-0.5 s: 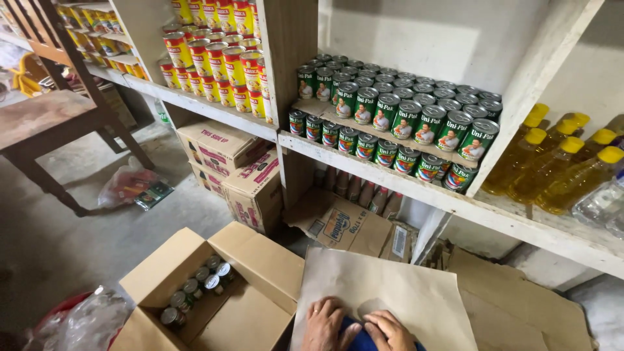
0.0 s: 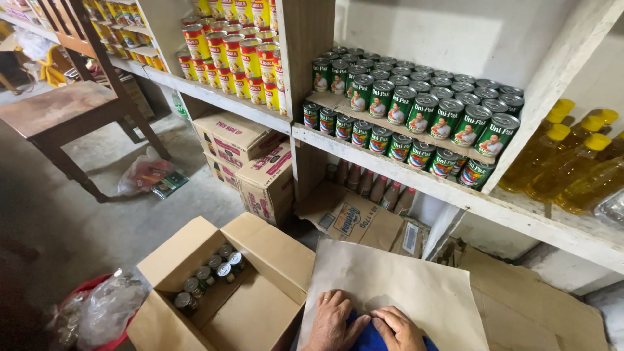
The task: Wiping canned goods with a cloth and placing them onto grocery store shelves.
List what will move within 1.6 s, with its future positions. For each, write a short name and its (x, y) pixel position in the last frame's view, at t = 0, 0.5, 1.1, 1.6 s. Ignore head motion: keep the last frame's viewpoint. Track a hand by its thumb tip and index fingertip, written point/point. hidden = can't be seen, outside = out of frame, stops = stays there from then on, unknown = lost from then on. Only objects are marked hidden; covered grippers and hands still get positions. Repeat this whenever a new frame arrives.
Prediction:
blue cloth: (371, 340) (369, 337) (381, 350) outside
left hand: (370, 318)/(352, 315) (353, 305)/(346, 303) (346, 304)/(338, 310) (353, 327)/(354, 316)
right hand: (375, 323)/(373, 315) (392, 334)/(389, 320) (431, 325)/(438, 310) (440, 344)/(440, 330)

